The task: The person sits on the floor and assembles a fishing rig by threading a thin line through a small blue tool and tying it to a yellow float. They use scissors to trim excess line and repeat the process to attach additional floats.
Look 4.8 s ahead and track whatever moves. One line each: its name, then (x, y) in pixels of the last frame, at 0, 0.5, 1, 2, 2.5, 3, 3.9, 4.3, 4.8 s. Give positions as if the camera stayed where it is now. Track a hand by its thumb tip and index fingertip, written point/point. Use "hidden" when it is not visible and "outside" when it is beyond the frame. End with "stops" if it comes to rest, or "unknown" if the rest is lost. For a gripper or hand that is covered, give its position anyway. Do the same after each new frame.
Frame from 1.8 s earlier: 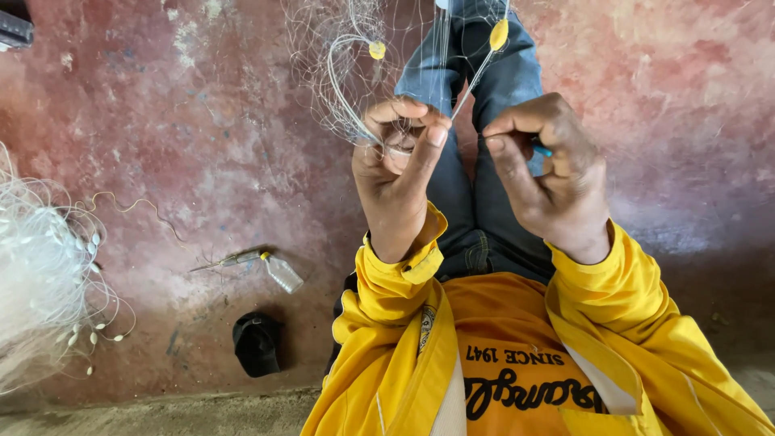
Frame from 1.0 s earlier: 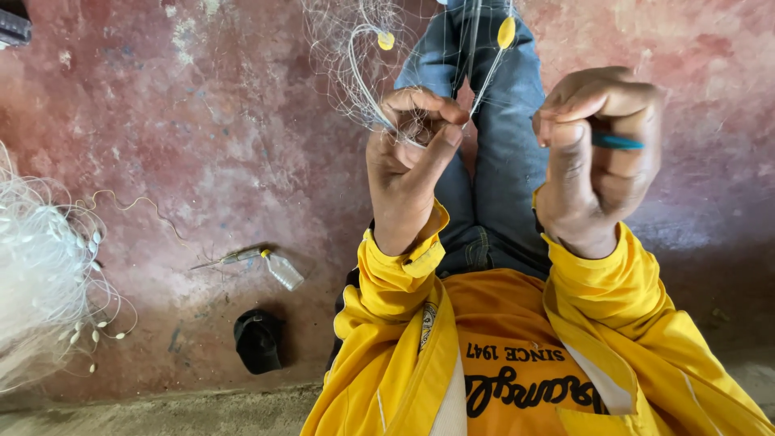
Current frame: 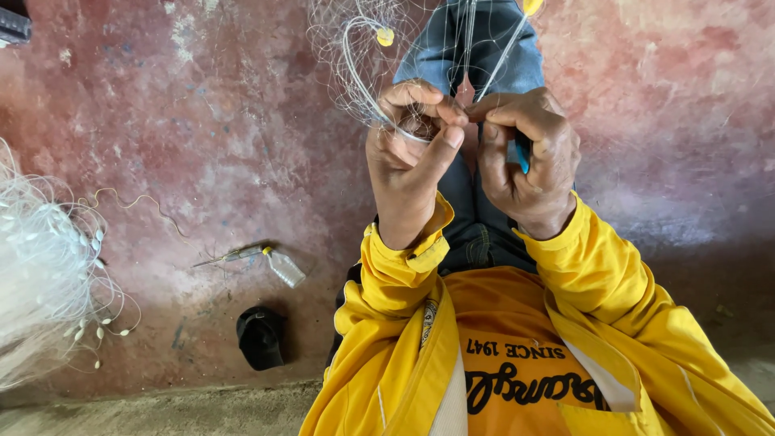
clear fishing net with yellow floats: (387, 61) (391, 54) (380, 54) (374, 58) (366, 61) (384, 66) (434, 64) (452, 60) (445, 58)
teal netting needle: (521, 153) (519, 152) (524, 211) (510, 274) (533, 252) (492, 270) (520, 142) (517, 175) (610, 253)
left hand: (457, 124)/(439, 101) (452, 119)/(419, 173) (431, 113)/(415, 101) (426, 104)/(408, 90) (393, 128)/(379, 100) (465, 168)/(425, 121) (418, 151)/(475, 133) (434, 133)/(497, 140) (416, 169)/(457, 123)
right hand: (497, 121)/(498, 121) (494, 123)/(494, 120) (477, 202)/(463, 192) (467, 273)/(448, 263) (493, 250)/(480, 248) (462, 273)/(441, 264) (518, 126)/(515, 124) (516, 179)/(496, 156) (607, 296)/(573, 280)

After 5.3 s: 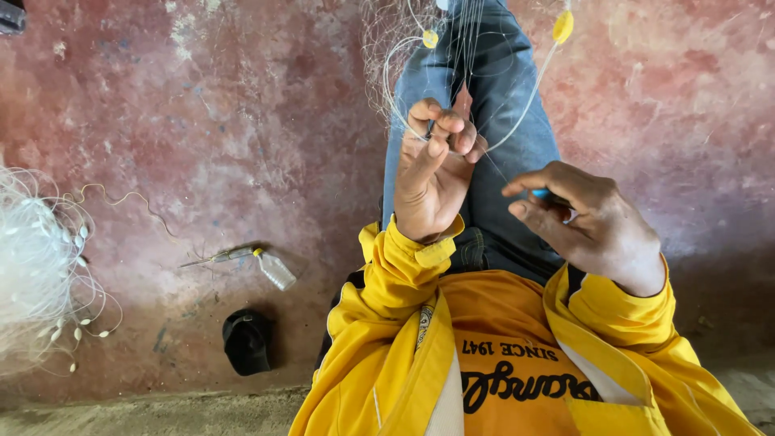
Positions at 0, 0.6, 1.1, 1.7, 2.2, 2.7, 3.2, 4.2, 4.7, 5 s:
clear fishing net with yellow floats: (430, 61) (427, 57) (420, 62) (418, 64) (416, 64) (417, 61) (425, 62) (408, 77) (412, 73) (403, 67)
teal netting needle: (544, 195) (612, 254) (647, 299) (472, 319) (442, 284) (484, 253) (565, 387) hidden hidden (505, 236)
left hand: (440, 144)/(433, 120) (439, 131)/(429, 118) (466, 131)/(441, 118) (473, 135)/(443, 122) (415, 136)/(427, 128) (410, 126)/(425, 125) (442, 127)/(450, 130) (433, 126)/(441, 126) (424, 145)/(437, 140) (411, 133)/(421, 126)
right hand: (518, 213)/(508, 193) (582, 289)/(575, 261) (618, 346)/(587, 300) (462, 353)/(438, 306) (434, 294)/(406, 253) (484, 253)/(446, 220) (571, 368)/(508, 353) (496, 205)/(489, 181) (439, 236)/(418, 220) (496, 248)/(467, 214)

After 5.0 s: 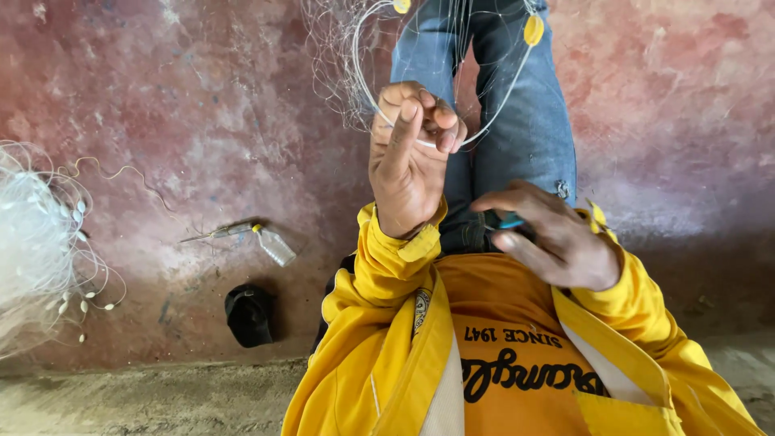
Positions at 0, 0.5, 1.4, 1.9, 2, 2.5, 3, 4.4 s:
clear fishing net with yellow floats: (402, 35) (428, 34) (425, 46) (420, 57) (414, 57) (420, 64) (410, 57) (399, 61)
teal netting needle: (510, 223) (561, 409) (544, 360) stops
small blue-handled scissors: (562, 191) (562, 191) (565, 211) (567, 224) (573, 234) (585, 210) (584, 168) (535, 147)
left hand: (411, 111)/(423, 103) (445, 127)/(452, 130) (455, 134)/(465, 136) (453, 147)/(457, 178) (446, 146)/(453, 174) (470, 161)/(479, 158) (468, 163)/(481, 156) (465, 170)/(477, 170)
right hand: (501, 238)/(470, 201) (633, 416)/(515, 377) (555, 222)/(555, 191) (563, 249)/(566, 209) (575, 263)/(562, 235) (575, 238)/(562, 192) (545, 191)/(566, 160) (507, 128)/(533, 118)

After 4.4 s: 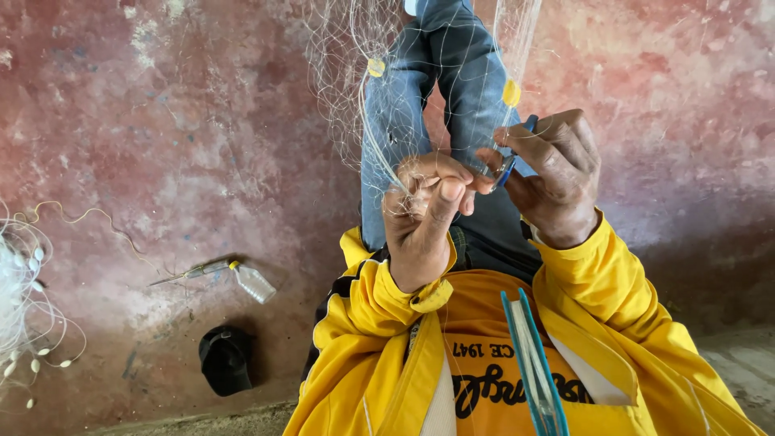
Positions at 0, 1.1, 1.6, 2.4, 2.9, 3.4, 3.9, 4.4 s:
clear fishing net with yellow floats: (385, 90) (383, 89) (387, 81) (396, 78) (404, 76) (402, 77) (404, 77) (392, 76)
small blue-handled scissors: (509, 160) (499, 167) (509, 176) (508, 170) (503, 157) (504, 157) (508, 161) (557, 214)
left hand: (450, 183)/(461, 183) (444, 176)/(460, 172) (477, 158)/(470, 134) (462, 140)/(470, 142) (467, 146)/(477, 141) (471, 145)/(483, 143) (476, 144)/(483, 143) (442, 135)/(454, 132)
right hand: (481, 148)/(504, 137) (479, 155)/(490, 135) (490, 166)/(499, 141) (494, 153)/(498, 136) (498, 143)/(504, 126) (502, 139)/(505, 128) (498, 141)/(502, 129) (536, 249)/(545, 188)

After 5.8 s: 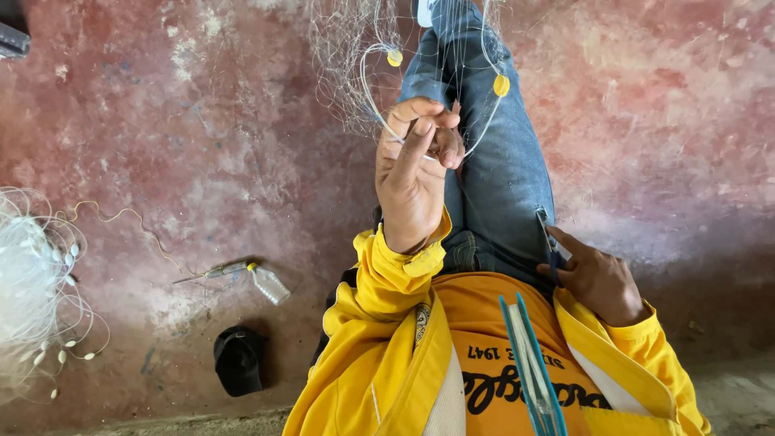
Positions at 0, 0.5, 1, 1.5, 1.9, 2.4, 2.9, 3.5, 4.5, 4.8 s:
clear fishing net with yellow floats: (395, 74) (388, 79) (381, 79) (377, 74) (377, 57) (364, 40) (375, 50) (382, 65) (383, 70) (359, 73)
teal netting needle: (532, 366) (532, 366) (532, 366) (532, 366) (509, 372) (594, 335) (540, 322) (521, 300) (520, 287) (515, 285)
left hand: (425, 128)/(435, 105) (427, 130)/(437, 110) (419, 132)/(431, 109) (408, 125)/(414, 113) (400, 108)/(405, 106) (425, 85)/(404, 81) (411, 89)/(402, 81) (387, 111)/(395, 98) (366, 130)/(375, 118) (347, 136)/(354, 125)
right hand: (541, 272)/(549, 225) (527, 244)/(540, 208) (535, 248)/(543, 222) (562, 258)/(560, 213) (501, 343)/(489, 344) (560, 271)/(540, 297) (528, 279)/(505, 304) (538, 299)/(497, 314) (539, 280)/(502, 304) (530, 281)/(494, 301)

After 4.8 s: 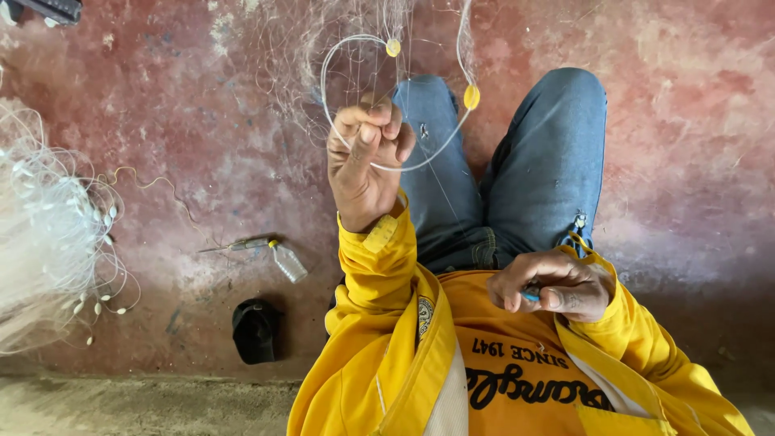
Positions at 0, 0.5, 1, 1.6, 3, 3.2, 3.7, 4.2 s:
clear fishing net with yellow floats: (387, 65) (378, 81) (374, 83) (369, 86) (384, 91) (386, 94) (409, 76) (420, 70)
teal netting needle: (530, 296) (531, 296) (525, 294) (531, 313) (481, 112) (526, 106) (681, 241) (572, 257)
left hand: (370, 130)/(378, 119) (373, 150)/(383, 146) (374, 160)/(375, 150) (390, 139)/(365, 148) (439, 143)/(418, 152) (442, 153)/(426, 158) (441, 152)/(420, 141) (437, 146)/(418, 133)
right hand: (545, 298)/(505, 314) (532, 306)/(496, 317) (525, 301)/(490, 320) (526, 312)/(499, 348) (452, 143)/(452, 92) (504, 132)/(499, 110) (666, 264)/(656, 252) (558, 275)/(520, 270)

